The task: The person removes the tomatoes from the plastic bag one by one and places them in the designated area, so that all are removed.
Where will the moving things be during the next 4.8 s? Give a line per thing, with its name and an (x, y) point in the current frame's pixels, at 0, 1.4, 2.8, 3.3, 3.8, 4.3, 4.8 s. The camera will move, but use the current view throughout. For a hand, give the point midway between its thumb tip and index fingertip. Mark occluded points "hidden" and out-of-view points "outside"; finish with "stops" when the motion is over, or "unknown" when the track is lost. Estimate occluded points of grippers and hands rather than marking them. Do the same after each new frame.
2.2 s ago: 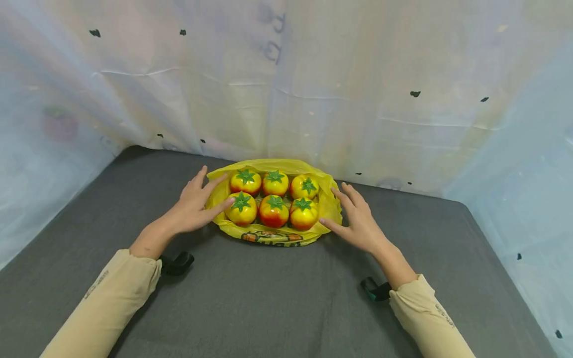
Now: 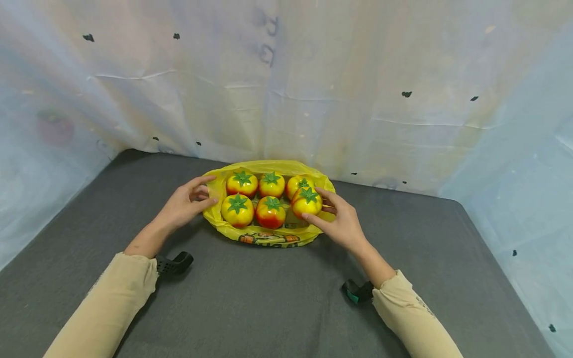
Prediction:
yellow-red tomato: (307, 203) (345, 185) (353, 193) stops
right hand: (306, 202) (344, 184) (354, 191) (355, 185) (335, 173) (314, 171) (299, 180)

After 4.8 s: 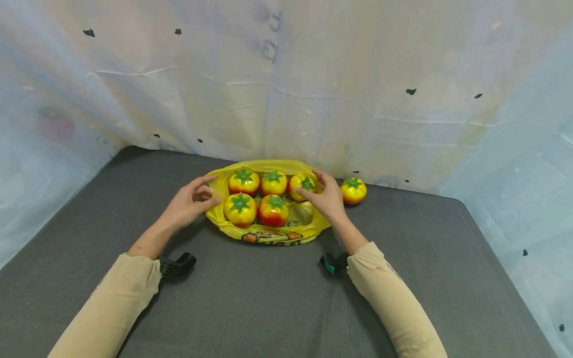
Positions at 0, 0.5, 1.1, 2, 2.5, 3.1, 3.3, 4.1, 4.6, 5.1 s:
yellow-red tomato: (303, 187) (302, 187) (315, 182) (350, 188) (367, 194) (381, 199) (382, 200) (387, 199) stops
right hand: (301, 179) (297, 183) (310, 178) (344, 185) (362, 189) (374, 194) (378, 196) (384, 195) (385, 193) (386, 188)

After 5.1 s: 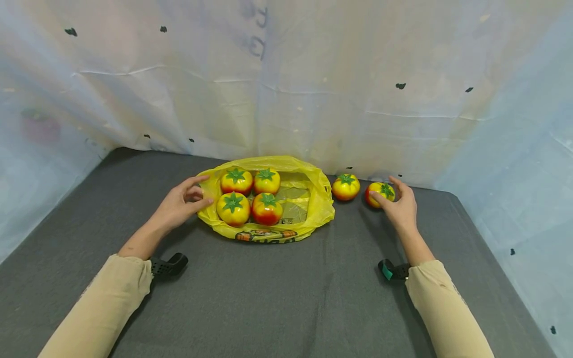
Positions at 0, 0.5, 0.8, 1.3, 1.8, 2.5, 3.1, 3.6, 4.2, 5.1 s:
mostly red and yellow tomato: (267, 209) (267, 209) (267, 209) (267, 209) (267, 209) (267, 209) (267, 209) (266, 208) (267, 208) (292, 203)
right hand: (379, 184) (368, 182) (360, 183) (340, 189) (321, 192) (296, 195) (276, 199) (266, 204) (266, 206) (291, 201)

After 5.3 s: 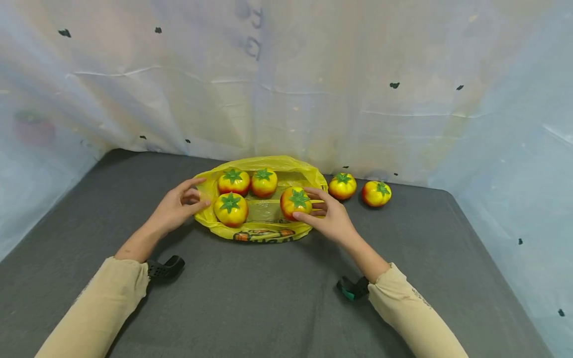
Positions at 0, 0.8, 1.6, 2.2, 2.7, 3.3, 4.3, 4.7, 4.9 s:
mostly red and yellow tomato: (295, 204) (323, 203) (349, 200) (371, 197) (388, 193) (404, 189) (409, 191) (408, 196) (408, 198)
right hand: (295, 202) (324, 201) (351, 198) (375, 195) (394, 191) (410, 188) (416, 187) (415, 192) (415, 193)

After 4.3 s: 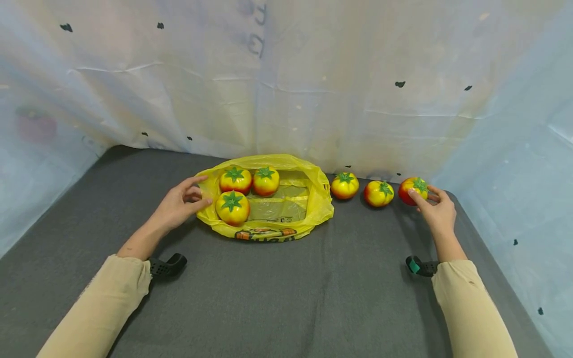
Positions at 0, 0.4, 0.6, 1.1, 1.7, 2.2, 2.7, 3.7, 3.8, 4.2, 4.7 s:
right hand: (419, 187) (418, 193) (418, 194) (418, 195) (424, 195) (415, 188) (385, 182) (345, 187) (342, 186) (326, 185) (306, 182)

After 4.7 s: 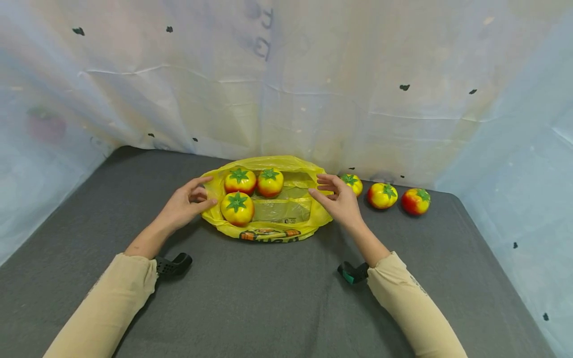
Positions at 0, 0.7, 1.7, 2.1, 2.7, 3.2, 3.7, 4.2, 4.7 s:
yellow-red tomato: (270, 182) (270, 182) (270, 182) (270, 186) (278, 188) (294, 184) (315, 180) (330, 183) (342, 189)
right hand: (310, 183) (284, 184) (269, 181) (270, 185) (278, 189) (296, 185) (317, 179) (332, 183) (345, 189)

